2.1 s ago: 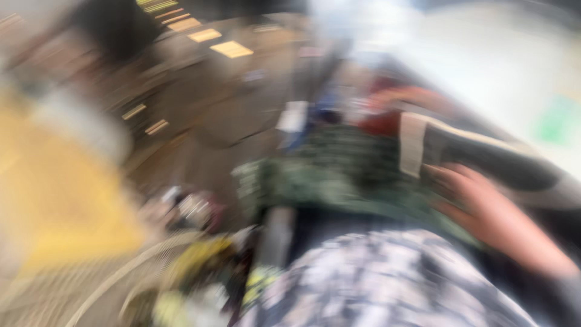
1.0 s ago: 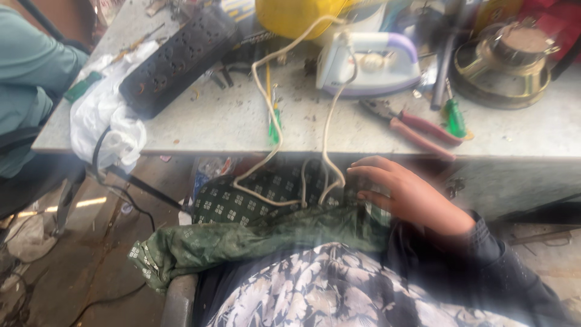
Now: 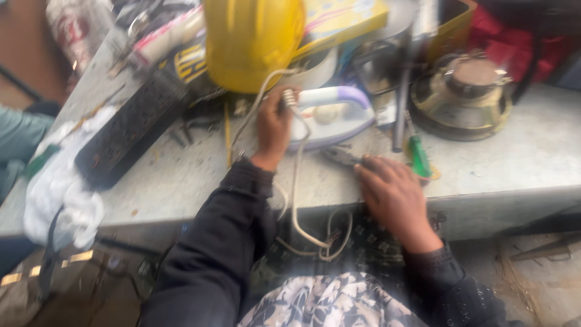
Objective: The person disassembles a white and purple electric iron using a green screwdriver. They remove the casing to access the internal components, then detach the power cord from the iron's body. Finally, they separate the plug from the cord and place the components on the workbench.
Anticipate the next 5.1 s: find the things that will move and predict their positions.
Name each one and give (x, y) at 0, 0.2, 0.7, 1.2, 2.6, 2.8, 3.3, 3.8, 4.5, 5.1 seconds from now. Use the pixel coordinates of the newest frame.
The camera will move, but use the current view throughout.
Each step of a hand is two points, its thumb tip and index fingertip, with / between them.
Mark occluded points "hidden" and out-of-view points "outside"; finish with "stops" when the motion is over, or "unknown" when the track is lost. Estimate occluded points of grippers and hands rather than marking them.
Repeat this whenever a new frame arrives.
white and purple electric iron: (329, 116) (310, 97) (86, 146) outside (19, 171) (19, 169) (64, 171) (273, 186) (300, 157) (290, 151)
small green-handled screwdriver: (230, 184) (230, 184) (230, 184) (230, 184) (248, 144) (237, 149) (193, 167) stops
thin yellow stick tool: (228, 132) (228, 132) (228, 132) (228, 132) (261, 111) (256, 106) (235, 123) (217, 128) stops
left hand: (294, 98)/(296, 88) (256, 94)/(260, 88) outside outside outside outside outside (166, 183)/(171, 174) (228, 160)/(235, 150) (240, 182)/(262, 165)
right hand: (361, 181)/(358, 167) (361, 177)/(355, 168) (320, 186)/(317, 176) (241, 186)/(236, 163) (219, 152)/(223, 125) (273, 132)/(277, 127) (253, 148)/(262, 143) (336, 170)/(309, 153) (295, 186)/(334, 131) (299, 139)/(334, 101)

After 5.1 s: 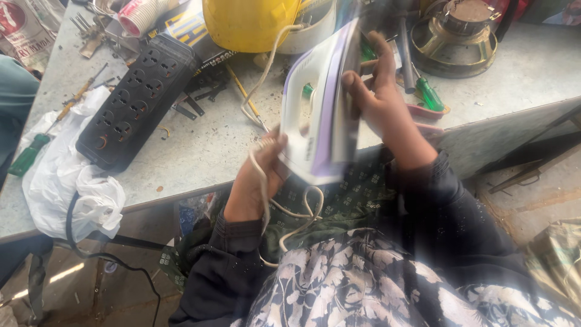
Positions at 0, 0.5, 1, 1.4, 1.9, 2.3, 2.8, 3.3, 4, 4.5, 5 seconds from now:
white and purple electric iron: (318, 104) (300, 113) (295, 110) (299, 110) (336, 122) (314, 113) (319, 135) (326, 137) (326, 146) (313, 155) (229, 133)
left hand: (284, 136)/(296, 120) (269, 128)/(288, 118) (273, 130)/(273, 106) (271, 130)/(272, 108) (319, 156)/(298, 120) (328, 160)/(296, 115) (319, 168)/(316, 122) (329, 164)/(308, 116) (304, 149)/(293, 121) (298, 160)/(305, 140) (214, 133)/(224, 116)
right hand: (345, 80)/(368, 40) (346, 161)/(342, 84) (346, 160)/(340, 104) (356, 167)/(341, 114) (356, 163)/(365, 119) (335, 188)/(337, 148) (349, 168)/(355, 139) (352, 183)/(349, 143) (360, 183)/(366, 147) (347, 183)/(349, 147) (356, 135)/(356, 113)

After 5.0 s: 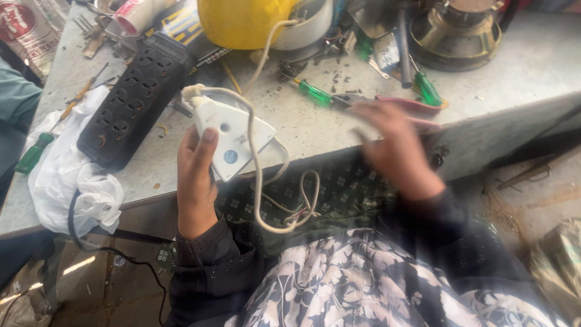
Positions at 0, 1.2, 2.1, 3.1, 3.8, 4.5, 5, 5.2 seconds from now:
white and purple electric iron: (227, 132) (234, 129) (250, 129) (247, 129) (197, 124) (244, 125) (233, 133) (234, 129)
large green-handled screwdriver: (425, 86) (386, 131) (336, 157) (322, 153) (289, 159) (336, 116) (293, 122) (294, 115)
left hand: (211, 132)/(222, 114) (203, 122)/(217, 115) (281, 132)/(256, 118) (276, 135)/(265, 123) (173, 125)/(172, 110) (263, 126)/(254, 128) (233, 124)/(226, 120) (238, 125)/(237, 123)
right hand: (355, 133)/(354, 111) (401, 144)/(390, 141) (351, 171)/(351, 156) (334, 170)/(328, 146) (315, 172)/(292, 154) (340, 133)/(330, 113) (293, 132)/(300, 120) (294, 125)/(301, 116)

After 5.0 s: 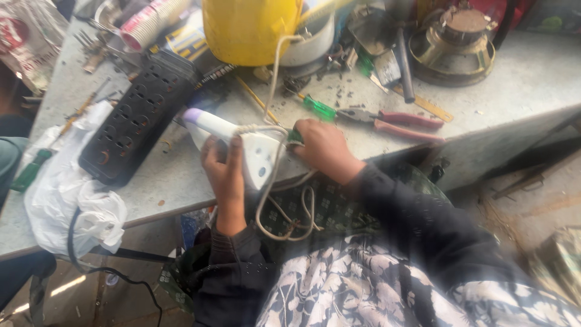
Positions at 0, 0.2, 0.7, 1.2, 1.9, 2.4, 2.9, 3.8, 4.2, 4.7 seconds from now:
white and purple electric iron: (234, 147) (235, 144) (236, 141) (222, 142) (231, 148) (231, 148) (231, 148) (229, 149) (240, 160) (243, 159)
large green-handled screwdriver: (295, 136) (296, 128) (379, 91) (379, 94) (379, 94) (379, 94) (380, 80) (371, 138) (320, 188) (311, 180)
red-handled pliers: (389, 123) (389, 123) (389, 123) (355, 116) (142, 107) (45, 138) (41, 137) (30, 133) hidden hidden
left hand: (236, 140)/(228, 135) (242, 141)/(239, 138) (246, 143)/(234, 152) (262, 154)/(253, 145) (165, 127)/(126, 110) (60, 138)/(34, 145) unknown
right hand: (295, 146)/(302, 134) (296, 138)/(303, 130) (374, 103)/(379, 84) (351, 121)/(350, 107) (362, 124)/(369, 93) (363, 117)/(365, 106) (379, 111)/(378, 93) (387, 153)/(379, 130) (332, 205)/(319, 179) (324, 198)/(310, 170)

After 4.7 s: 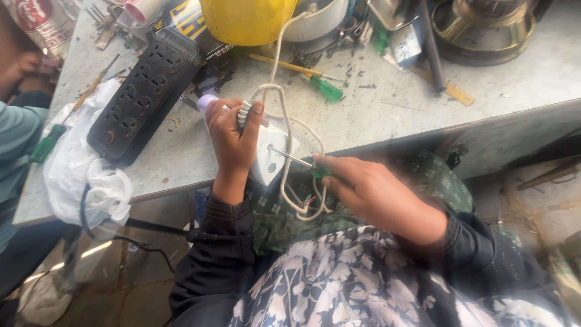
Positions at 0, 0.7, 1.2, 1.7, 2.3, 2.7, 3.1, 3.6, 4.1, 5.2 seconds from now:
white and purple electric iron: (252, 141) (251, 148) (274, 151) (271, 150) (273, 145) (271, 150) (271, 148) (272, 148) (274, 146) (266, 146)
large green-handled screwdriver: (313, 167) (316, 168) (350, 165) (353, 162) (361, 159) (351, 160) (354, 156) stops
left hand: (261, 105)/(262, 122) (259, 129)/(237, 119) (308, 129)/(274, 128) (297, 123)/(275, 126) (298, 119)/(275, 124) (296, 121)/(272, 125) (296, 119)/(272, 124) (297, 119)/(271, 123) (284, 104)/(273, 125) (282, 104)/(271, 122)
right hand: (328, 184)/(315, 156) (333, 182)/(322, 157) (364, 182)/(348, 153) (359, 179)/(357, 153) (358, 173)/(368, 162) (353, 175)/(364, 165) (356, 171)/(364, 156) (357, 170)/(363, 156) (359, 170)/(366, 156) (356, 166)/(361, 149)

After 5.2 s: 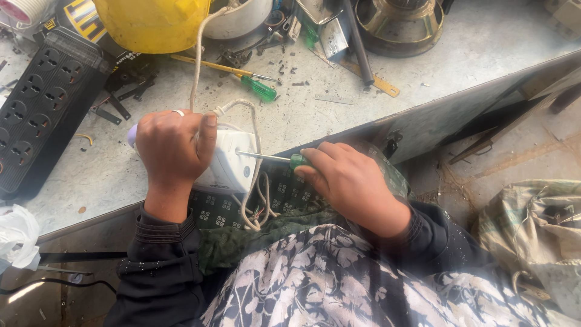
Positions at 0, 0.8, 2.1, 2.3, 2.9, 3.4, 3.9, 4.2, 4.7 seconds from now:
white and purple electric iron: (207, 156) (193, 142) (191, 142) (191, 143) (191, 137) (172, 75) (182, 151) (197, 158) (208, 159)
large green-handled screwdriver: (292, 161) (279, 130) (276, 121) (271, 115) (324, 123) (327, 129) (336, 124) (300, 173) (288, 170)
left hand: (211, 111)/(205, 131) (200, 90)/(191, 113) (197, 89)/(187, 113) (202, 91)/(189, 112) (228, 88)/(199, 99) (261, 86)/(225, 80) (134, 116)/(151, 120) (156, 137)/(162, 138) (189, 126)/(189, 130)
right hand: (300, 171)/(304, 152) (290, 137)/(288, 124) (279, 128)/(286, 114) (283, 116)/(279, 107) (330, 129)/(330, 125) (333, 134)/(335, 130) (340, 141)/(341, 114) (320, 186)/(310, 158) (299, 185)/(300, 169)

